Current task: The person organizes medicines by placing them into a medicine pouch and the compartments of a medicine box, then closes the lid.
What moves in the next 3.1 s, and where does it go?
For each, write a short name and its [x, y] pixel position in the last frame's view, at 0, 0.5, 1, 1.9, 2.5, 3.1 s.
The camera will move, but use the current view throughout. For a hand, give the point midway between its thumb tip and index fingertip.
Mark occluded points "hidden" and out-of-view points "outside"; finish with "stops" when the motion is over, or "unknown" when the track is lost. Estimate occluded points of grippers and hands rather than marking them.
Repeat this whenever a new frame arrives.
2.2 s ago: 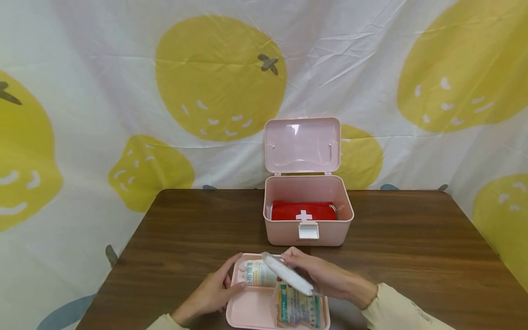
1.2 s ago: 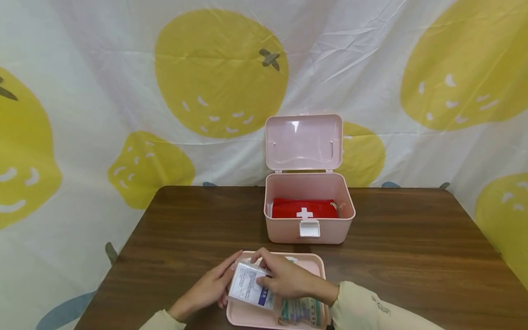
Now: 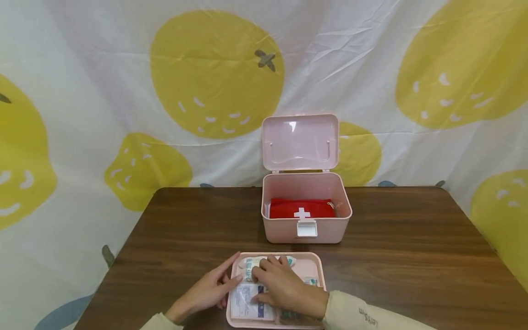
white packet with blue label: [252, 302] [254, 300] [254, 300] [254, 300] [255, 301] [264, 274]
pink compartment tray: [276, 291] [276, 291] [276, 291] [279, 290] [283, 290] [296, 262]
left hand: [246, 259] [246, 262] [247, 266] [246, 264] [245, 266] [250, 236]
right hand: [257, 285] [287, 257] [322, 262] [319, 270] [324, 271] [344, 241]

